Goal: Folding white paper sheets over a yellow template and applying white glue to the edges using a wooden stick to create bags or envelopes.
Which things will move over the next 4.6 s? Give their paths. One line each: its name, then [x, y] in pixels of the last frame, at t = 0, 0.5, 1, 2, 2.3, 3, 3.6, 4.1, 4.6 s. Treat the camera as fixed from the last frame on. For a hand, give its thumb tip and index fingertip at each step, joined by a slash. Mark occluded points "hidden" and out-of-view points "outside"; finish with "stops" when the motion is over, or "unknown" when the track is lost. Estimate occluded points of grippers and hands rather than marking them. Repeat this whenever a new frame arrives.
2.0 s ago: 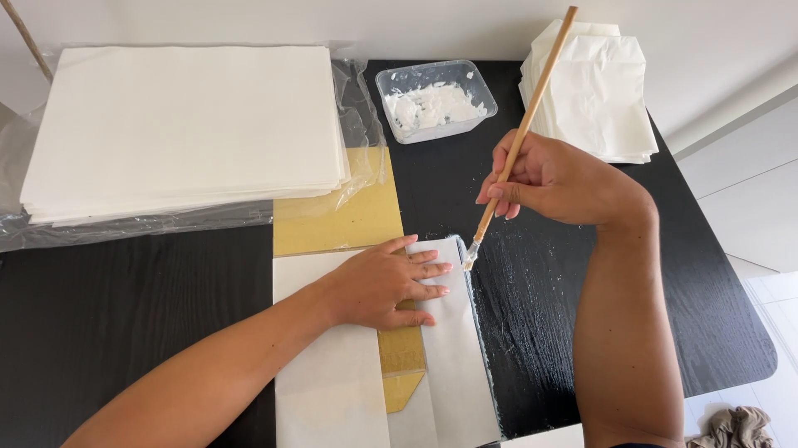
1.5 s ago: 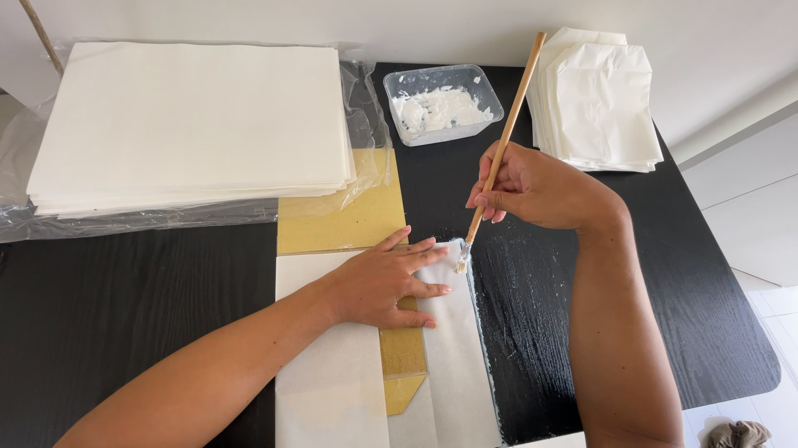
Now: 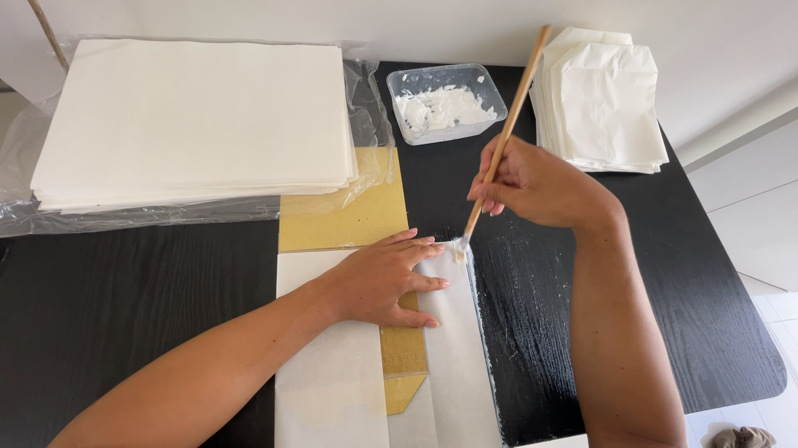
long wooden glue brush: [504, 142] [507, 140] [632, 115] [598, 276] [600, 323] [637, 414] [665, 390] [620, 375] [658, 435]
left hand: [434, 329]/[442, 288] [435, 329]/[443, 288] [433, 328]/[444, 272] [435, 327]/[442, 269] [436, 328]/[440, 270] [436, 327]/[443, 263] stops
right hand: [477, 192]/[477, 177] [477, 193]/[479, 178] [562, 163]/[565, 161] [520, 274]/[522, 274] [514, 306]/[519, 303] [540, 378]/[541, 375] [554, 328]/[574, 338] [515, 325]/[542, 333] [538, 431]/[561, 432]

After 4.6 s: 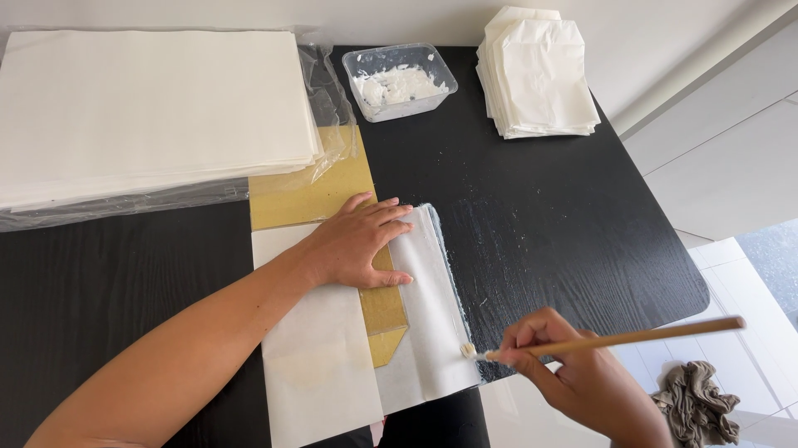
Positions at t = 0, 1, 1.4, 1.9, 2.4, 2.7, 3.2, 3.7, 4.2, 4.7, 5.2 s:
long wooden glue brush: [603, 340] [551, 196] [537, 189] [550, 197] [550, 191] [522, 208] [555, 204] [542, 219] [551, 293] [610, 344] [638, 370]
right hand: [506, 357]/[526, 354] [472, 221]/[478, 220] [469, 231]/[473, 228] [466, 210]/[471, 201] [466, 223]/[473, 216] [470, 269]/[474, 265] [471, 211]/[481, 209] [468, 250]/[475, 247] [501, 345]/[506, 352] [494, 333]/[500, 330] [522, 390]/[519, 391]

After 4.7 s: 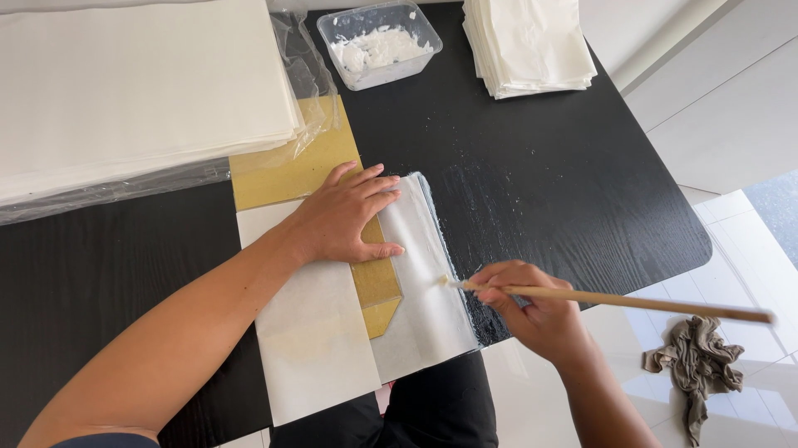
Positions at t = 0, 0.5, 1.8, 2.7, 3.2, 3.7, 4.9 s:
long wooden glue brush: [605, 299] [634, 322] [641, 319] [556, 193] [574, 261] [583, 270] [507, 145]
right hand: [486, 295]/[493, 292] [517, 349]/[515, 351] [525, 352]/[522, 358] [456, 204]/[464, 208] [465, 268]/[475, 275] [508, 325]/[507, 340] [433, 155]/[441, 160]

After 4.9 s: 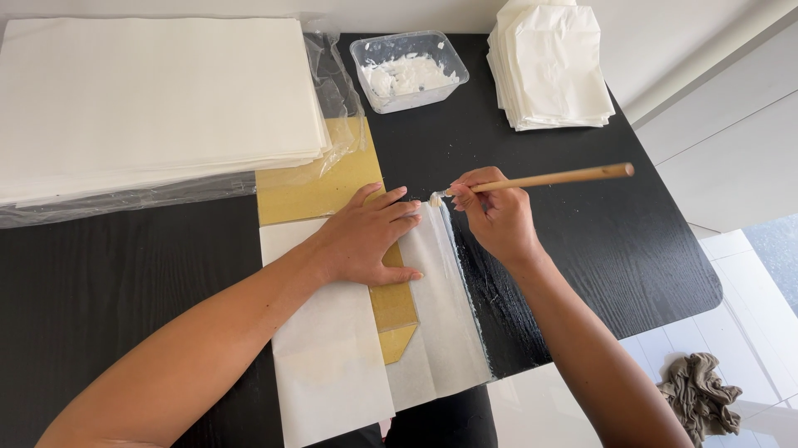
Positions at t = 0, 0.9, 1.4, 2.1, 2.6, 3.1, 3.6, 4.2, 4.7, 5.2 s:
long wooden glue brush: [532, 182] [568, 256] [580, 300] [538, 178] [533, 166] [553, 221] [575, 319] [560, 223] [525, 138] [537, 192]
right hand: [459, 185]/[465, 190] [489, 291]/[493, 294] [520, 361]/[517, 369] [468, 220]/[473, 225] [458, 173]/[465, 177] [474, 251]/[480, 252] [509, 362]/[508, 367] [485, 266]/[487, 268] [456, 175]/[464, 180] [463, 211]/[469, 214]

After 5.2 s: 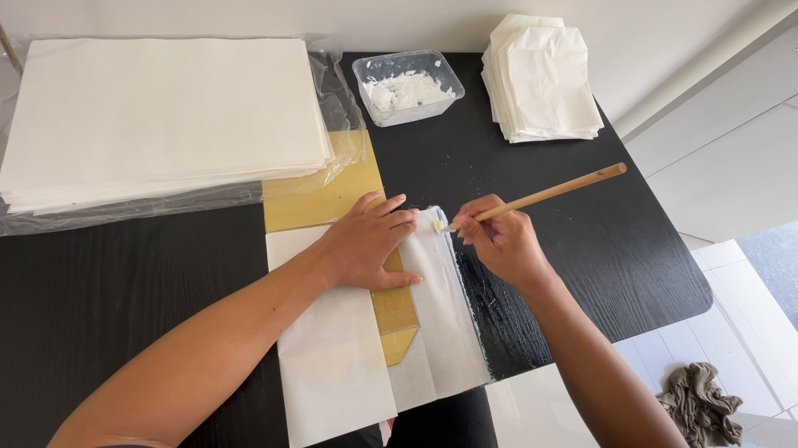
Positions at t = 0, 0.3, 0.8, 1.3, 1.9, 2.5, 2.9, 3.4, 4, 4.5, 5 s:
long wooden glue brush: [530, 199] [551, 228] [563, 306] [539, 251] [517, 148] [539, 194] [573, 270] [577, 297] [528, 181] [523, 160] [539, 203]
right hand: [460, 218]/[467, 221] [481, 265]/[485, 268] [510, 358]/[509, 364] [487, 303]/[491, 303] [455, 188]/[462, 194] [466, 214]/[470, 220] [494, 297]/[497, 301] [519, 352]/[519, 360] [469, 223]/[473, 228] [457, 177]/[463, 181] [470, 231]/[475, 234]

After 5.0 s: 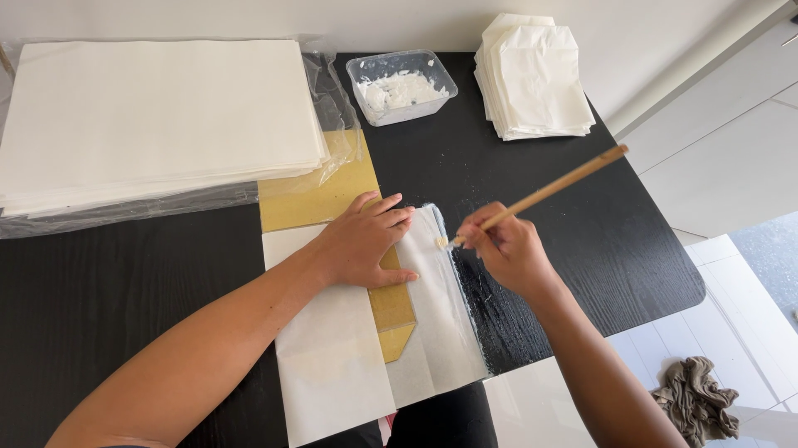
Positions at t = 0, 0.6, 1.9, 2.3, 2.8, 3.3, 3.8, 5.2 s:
long wooden glue brush: [532, 199] [577, 314] [512, 165] [531, 201] [560, 259] [553, 302] [545, 220] [549, 228]
right hand: [466, 228]/[471, 231] [510, 350]/[506, 356] [444, 187]/[453, 187] [455, 213]/[462, 214] [487, 299]/[490, 298] [510, 361]/[509, 363] [475, 264]/[477, 263] [477, 269]/[480, 267]

